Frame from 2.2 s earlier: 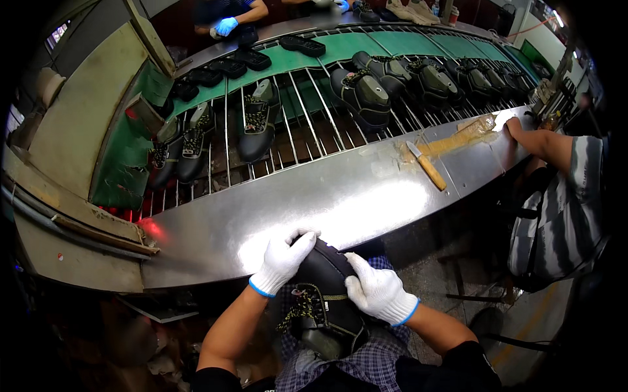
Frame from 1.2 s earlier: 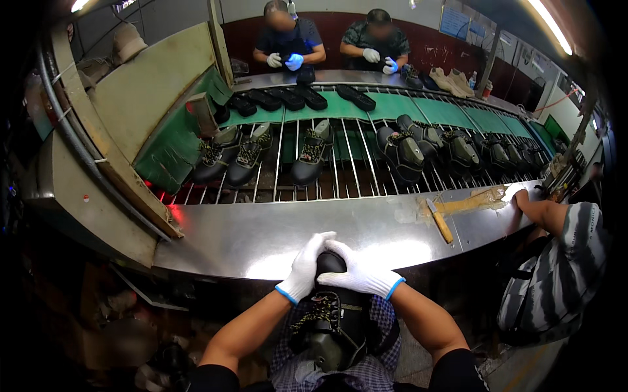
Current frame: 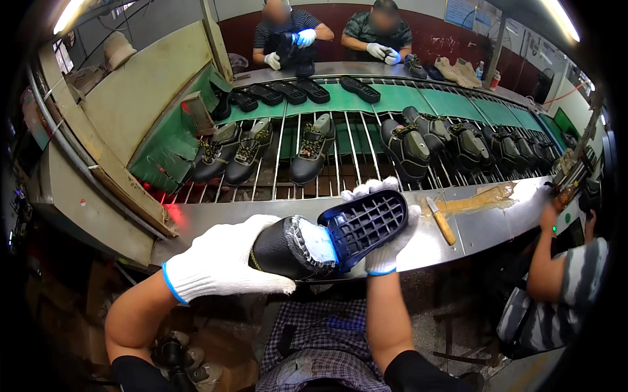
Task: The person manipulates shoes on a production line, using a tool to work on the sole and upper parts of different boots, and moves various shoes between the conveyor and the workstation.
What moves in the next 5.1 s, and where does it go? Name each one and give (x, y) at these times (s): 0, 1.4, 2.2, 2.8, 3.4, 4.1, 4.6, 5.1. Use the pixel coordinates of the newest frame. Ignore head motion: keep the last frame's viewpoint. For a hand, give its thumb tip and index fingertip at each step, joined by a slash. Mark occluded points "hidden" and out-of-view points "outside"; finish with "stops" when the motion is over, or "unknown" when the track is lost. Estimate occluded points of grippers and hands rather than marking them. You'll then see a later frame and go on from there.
black work boot with sole and yellow stitching: (314, 243) (334, 213) (279, 205) (311, 251) (304, 243) (305, 243) (296, 241) (304, 243)
knife with wooden handle: (442, 222) (442, 222) (442, 222) (381, 209) (256, 254) (299, 237) (273, 263) (370, 224)
left hand: (294, 290)/(275, 222) (346, 230)/(322, 180) (273, 201)/(244, 167) (295, 289)/(268, 267) (308, 277)/(270, 228) (298, 279)/(261, 230) (285, 281)/(246, 230) (350, 224)/(338, 198)
right hand: (424, 215)/(390, 187) (354, 170)/(346, 165) (330, 176)/(325, 159) (422, 220)/(414, 210) (306, 270)/(323, 260) (345, 246)/(358, 240) (319, 282)/(328, 265) (365, 232)/(379, 226)

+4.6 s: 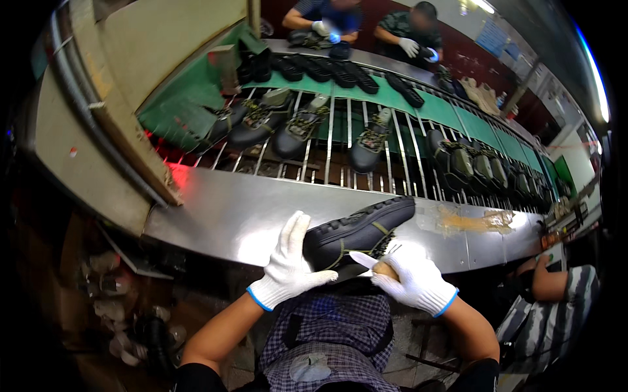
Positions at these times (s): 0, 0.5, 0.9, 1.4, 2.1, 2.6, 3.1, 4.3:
black work boot with sole and yellow stitching: (355, 235) (361, 239) (377, 231) (347, 238) (353, 243) (339, 229) stops
knife with wooden handle: (375, 266) (424, 230) (430, 232) (377, 250) (417, 247) (392, 231) (363, 239) (349, 255)
left hand: (330, 276)/(301, 216) (401, 225)/(393, 197) (342, 256)/(346, 189) (327, 253)/(322, 209) (340, 244)/(341, 220) (359, 251)/(355, 191) (345, 232)/(350, 189) (342, 229)/(343, 203)
right hand: (375, 281)/(383, 264) (405, 234)/(415, 230) (410, 237)/(411, 233) (369, 269)/(379, 257) (403, 260)/(410, 253) (382, 238)/(375, 254) (348, 247)/(357, 249) (349, 265)/(359, 256)

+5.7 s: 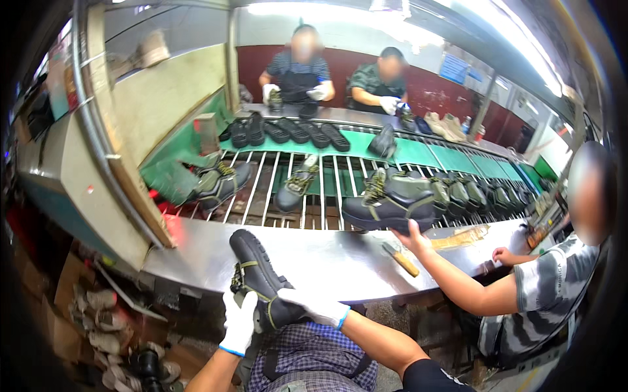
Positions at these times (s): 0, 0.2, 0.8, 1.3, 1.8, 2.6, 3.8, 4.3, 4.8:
black work boot with sole and yellow stitching: (260, 281) (288, 278) (457, 188) (472, 192) (472, 192) (472, 192) (472, 192) (472, 192) hidden
black boot upper with yellow laces: (374, 186) (374, 186) (374, 186) (374, 186) (374, 186) (374, 186) (383, 196) (351, 196) (359, 205)
left hand: (253, 295)/(237, 285) (276, 293)/(262, 279) (263, 270)/(255, 256) (264, 266)/(258, 255) (263, 266)/(257, 255) (257, 267)/(251, 256) (281, 212)/(281, 207) (279, 211)/(279, 206) (286, 222)/(283, 215)
right hand: (281, 295)/(279, 298) (303, 297)/(302, 283) (481, 183)/(472, 186) (337, 266)/(336, 263) (339, 273)/(331, 270) (331, 272)/(326, 269) (395, 185)/(398, 191) (350, 191)/(373, 194) (339, 155)/(341, 143)

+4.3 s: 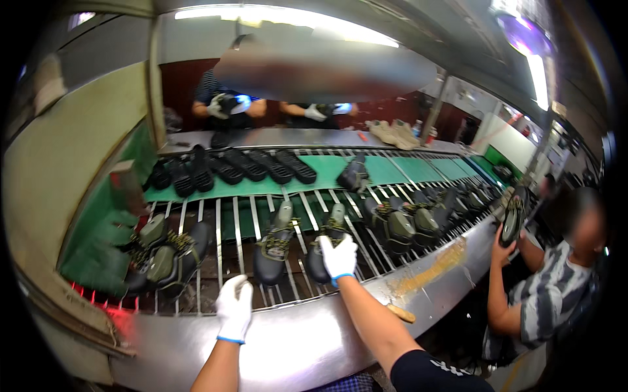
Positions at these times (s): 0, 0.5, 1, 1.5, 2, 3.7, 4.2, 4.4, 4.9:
black boot upper with yellow laces: (327, 247) (336, 254) (336, 254) (336, 254) (336, 254) (336, 261) (349, 375) (365, 375) (350, 376)
black rubber sole: (271, 167) (271, 167) (271, 167) (271, 167) (283, 158) (241, 351) (239, 363) (237, 363) (293, 387)
left hand: (247, 286)/(243, 276) (260, 299)/(253, 288) (260, 313)/(254, 302) (259, 314)/(252, 303) (257, 306)/(252, 298) (227, 363)/(211, 338) outside/(332, 360) (259, 317)/(238, 290) (277, 366)/(281, 327)
right hand: (322, 239)/(346, 235) (303, 197)/(302, 181) (311, 187)/(320, 175) (292, 187)/(291, 173) (290, 152)/(289, 141) (359, 252)/(343, 255) (340, 386)/(314, 376) (359, 376)/(326, 376) (370, 363)/(331, 381)

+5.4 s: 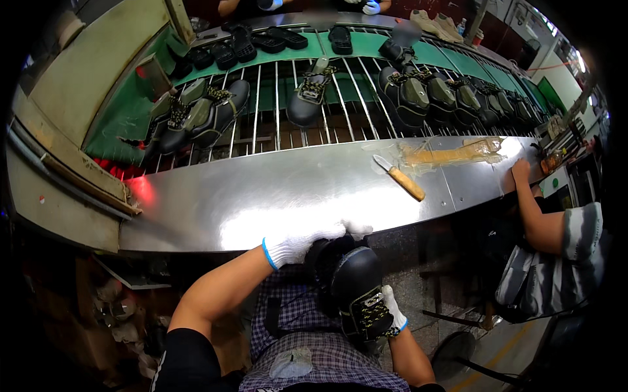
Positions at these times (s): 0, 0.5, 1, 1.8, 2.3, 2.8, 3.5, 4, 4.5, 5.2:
black boot upper with yellow laces: (361, 294) (352, 302) (352, 293) (350, 303) (353, 294) (340, 302) (339, 320) (329, 323) (331, 327) (294, 292)
black rubber sole: (324, 269) (327, 267) (331, 257) (331, 263) (374, 251) (314, 270) (313, 282) (293, 291) (279, 296) (270, 250)
left hand: (341, 235)/(365, 227) (352, 240)/(374, 229) (353, 226)/(379, 227) (363, 240)/(383, 235) (370, 254)/(385, 223) (325, 287)/(326, 253) (314, 298)/(314, 296) (310, 283)/(310, 261) (306, 295)/(316, 260) (267, 290)/(255, 244)
right hand: (385, 282)/(353, 289) (378, 289)/(347, 296) (378, 285)/(345, 294) (380, 290)/(344, 297) (393, 288)/(344, 281) (344, 276)/(331, 230) (343, 309)/(337, 251) (336, 317)/(329, 258) (346, 308)/(341, 256) (318, 255)/(302, 246)

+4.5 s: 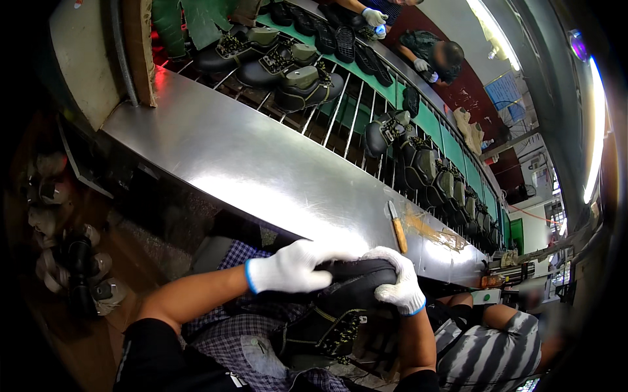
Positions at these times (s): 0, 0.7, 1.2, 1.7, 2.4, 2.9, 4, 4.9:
black boot upper with yellow laces: (334, 314) (312, 274) (289, 286) (296, 284) (292, 289) (291, 280) (320, 178) (338, 187)
black rubber sole: (351, 269) (328, 226) (328, 254) (328, 256) (329, 261) (328, 247) (352, 173) (402, 179)
left hand: (325, 278)/(353, 253) (319, 261)/(323, 217) (308, 225)/(318, 227) (326, 226)/(326, 226) (331, 233)/(328, 231) (315, 207)/(318, 211) (318, 218)/(326, 127) (349, 242)/(317, 156)
right hand: (370, 297)/(364, 258) (345, 250)/(322, 236) (333, 267)/(341, 248) (321, 289)/(341, 257) (315, 301)/(339, 263) (325, 268)/(343, 242) (323, 249)/(363, 190) (427, 198)/(409, 152)

